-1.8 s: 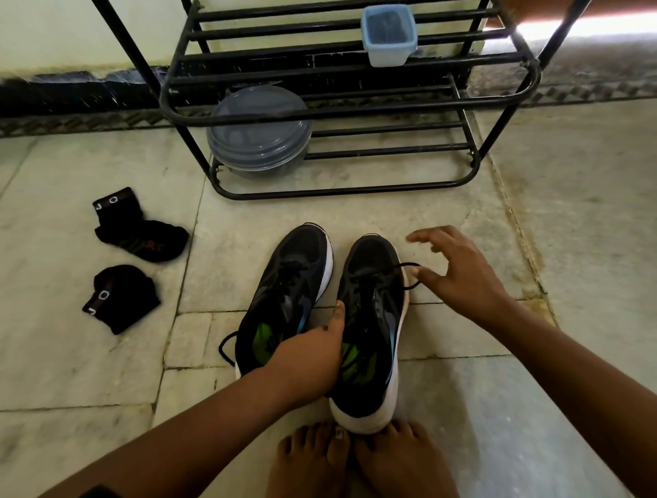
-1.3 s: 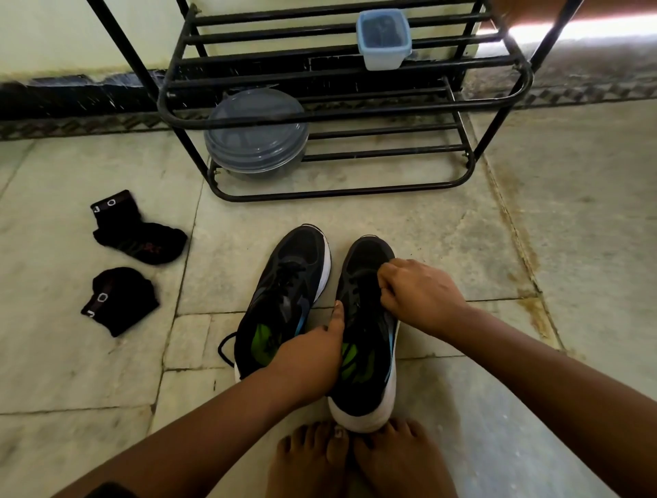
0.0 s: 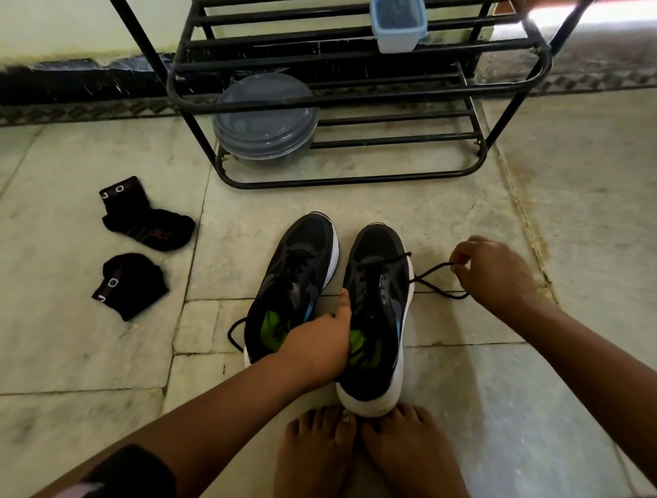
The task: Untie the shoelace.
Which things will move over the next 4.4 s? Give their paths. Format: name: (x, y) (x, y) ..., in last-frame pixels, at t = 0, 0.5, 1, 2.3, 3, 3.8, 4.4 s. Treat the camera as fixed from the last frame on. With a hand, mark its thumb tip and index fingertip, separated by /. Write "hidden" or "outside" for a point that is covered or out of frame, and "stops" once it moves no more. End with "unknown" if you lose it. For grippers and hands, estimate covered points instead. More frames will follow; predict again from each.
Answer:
black shoelace: (421, 277) (425, 272) (424, 268) (420, 271) (422, 272) (380, 263) (375, 274)
right hand: (453, 263)/(449, 260) (359, 280)/(351, 268) (384, 270)/(368, 264) (365, 267)/(369, 279) (349, 281)/(335, 263) (385, 211)/(374, 216) (384, 276)/(375, 271)

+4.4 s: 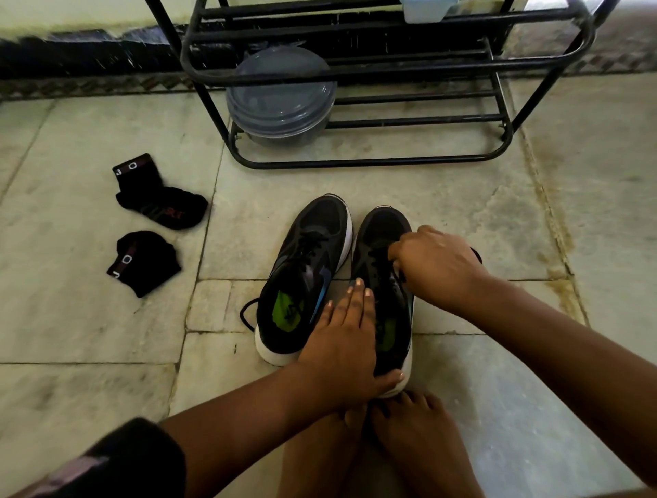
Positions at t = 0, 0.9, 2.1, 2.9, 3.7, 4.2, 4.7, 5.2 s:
black shoelace: (390, 259) (414, 289) (411, 280) (414, 295) (415, 291) (431, 308) (426, 320) (419, 299)
right hand: (400, 262)/(391, 256) (390, 247)/(380, 246) (395, 357)/(399, 369) (368, 255)/(362, 258) (414, 255)/(414, 265) (400, 263)/(403, 232) (382, 272)/(387, 283) (379, 329)/(388, 337)

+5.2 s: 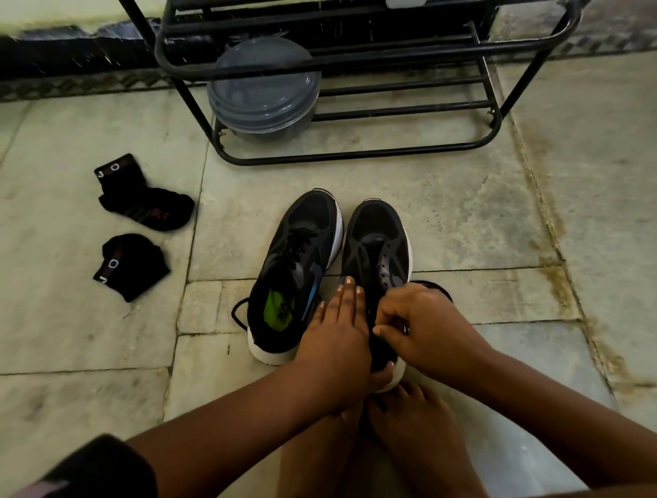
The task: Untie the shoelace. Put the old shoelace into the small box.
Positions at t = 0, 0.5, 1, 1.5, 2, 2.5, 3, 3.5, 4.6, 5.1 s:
black sneaker with white sole: (376, 291) (376, 291) (376, 292) (377, 291) (378, 291) (379, 292) (381, 292) (383, 282) (424, 250) (424, 250)
black sneaker with white sole: (294, 275) (294, 275) (294, 275) (294, 275) (294, 275) (294, 275) (294, 275) (300, 281) (328, 297) (329, 298)
black shoelace: (411, 293) (406, 318) (414, 334) (442, 303) (426, 315) (500, 288) (508, 294) stops
black shoelace: (295, 249) (295, 249) (295, 249) (295, 249) (295, 249) (295, 249) (295, 249) (295, 249) (295, 249) (328, 286)
left hand: (391, 354)/(362, 281) (391, 356)/(363, 283) (390, 353)/(362, 279) (392, 353)/(360, 277) (393, 352)/(361, 277) (393, 352)/(361, 276) (399, 369)/(363, 279) (291, 294)/(274, 251) (324, 303)/(307, 281) (320, 267)/(317, 274)
right hand: (371, 325)/(380, 332) (384, 330)/(399, 342) (401, 317)/(411, 327) (468, 258)/(470, 263) (422, 317)/(431, 272) (476, 304)/(490, 277) (391, 333)/(389, 279) (381, 355)/(370, 292) (333, 381)/(349, 387) (343, 315)/(361, 321)

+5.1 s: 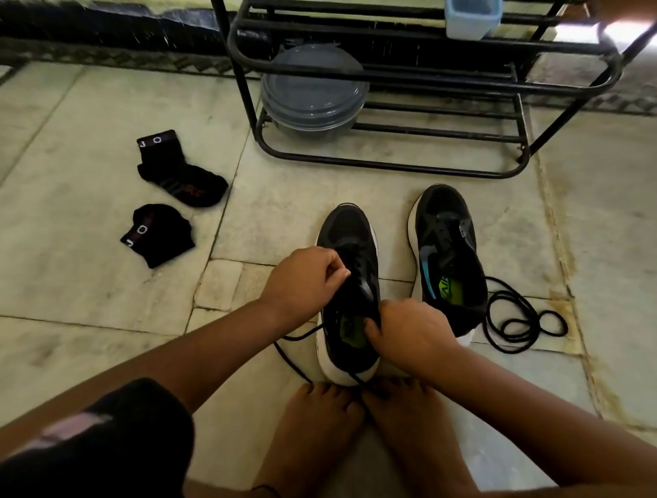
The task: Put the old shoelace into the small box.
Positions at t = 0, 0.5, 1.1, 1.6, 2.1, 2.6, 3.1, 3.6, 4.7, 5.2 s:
black shoelace: (349, 282) (349, 278) (341, 270) (340, 269) (318, 244) (337, 252) (337, 252) (346, 270) (347, 273) (348, 267)
left hand: (347, 262)/(342, 268) (355, 274)/(345, 283) (328, 223)/(333, 239) (333, 277)/(334, 275) (310, 245)/(291, 236) (323, 287)/(305, 254) (325, 293)/(334, 281) (324, 301)/(326, 278) (331, 300)/(331, 280) (324, 290)/(330, 292)
right hand: (361, 311)/(376, 320) (362, 310)/(377, 322) (368, 310)/(382, 328) (366, 309)/(381, 327) (368, 314)/(377, 320) (369, 310)/(378, 318) (363, 313)/(344, 259) (347, 309)/(352, 292) (338, 307)/(358, 323) (381, 280)/(360, 262)

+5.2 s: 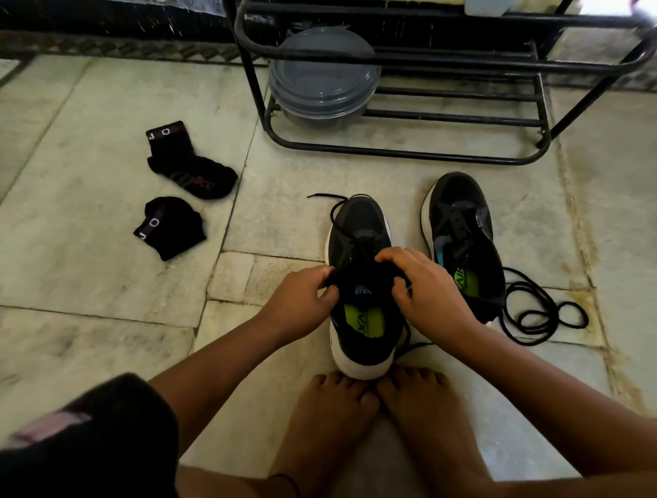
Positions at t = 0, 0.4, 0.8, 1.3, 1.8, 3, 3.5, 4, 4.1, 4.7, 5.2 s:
black shoelace: (361, 259) (361, 262) (364, 281) (367, 270) (363, 273) (366, 262) (369, 260) (365, 265) (365, 264) (364, 261) (388, 247)
left hand: (337, 283)/(343, 284) (341, 285)/(344, 283) (343, 284)/(342, 278) (345, 283)/(342, 278) (348, 281)/(344, 271) (339, 288)/(341, 263) stops
right hand: (395, 272)/(374, 254) (384, 289)/(367, 263) (373, 326)/(363, 334) (386, 259)/(376, 252) (367, 271)/(362, 274) (384, 262)/(373, 262) (377, 248)/(376, 259) (378, 271)/(367, 265) (378, 266)/(370, 266) (373, 263)/(361, 256) (431, 213)/(429, 211)

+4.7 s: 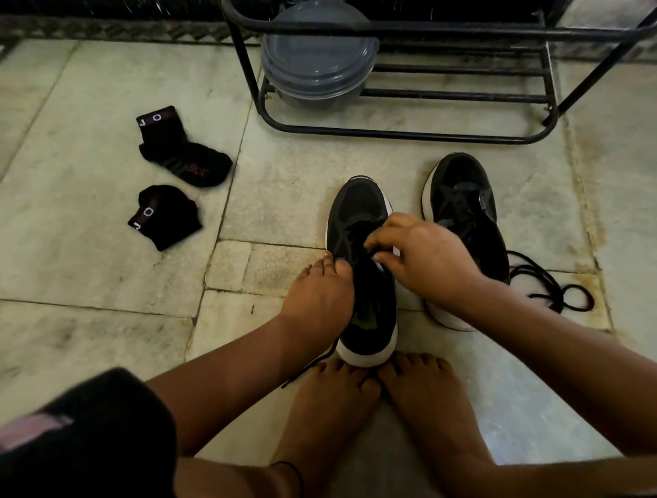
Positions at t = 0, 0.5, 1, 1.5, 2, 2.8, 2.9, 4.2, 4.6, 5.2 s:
black shoelace: (363, 246) (389, 232) (374, 247) (372, 244) (394, 232) (375, 251) (374, 252) (338, 225) (335, 217) (373, 232)
left hand: (341, 275)/(337, 249) (341, 276)/(337, 250) (340, 276)/(338, 250) (338, 278)/(337, 249) (337, 275)/(337, 248) (364, 276)/(368, 252) (361, 279)/(368, 258) (287, 171)/(298, 190) (272, 174)/(278, 207) (333, 263)/(338, 239)
right hand: (372, 249)/(360, 242) (433, 195)/(431, 193) (390, 250)/(386, 244) (389, 254)/(381, 239) (434, 217)/(434, 207) (374, 281)/(380, 277) (375, 282)/(381, 277) (383, 280)/(381, 266) (387, 287)/(383, 269) (395, 316)/(381, 273)

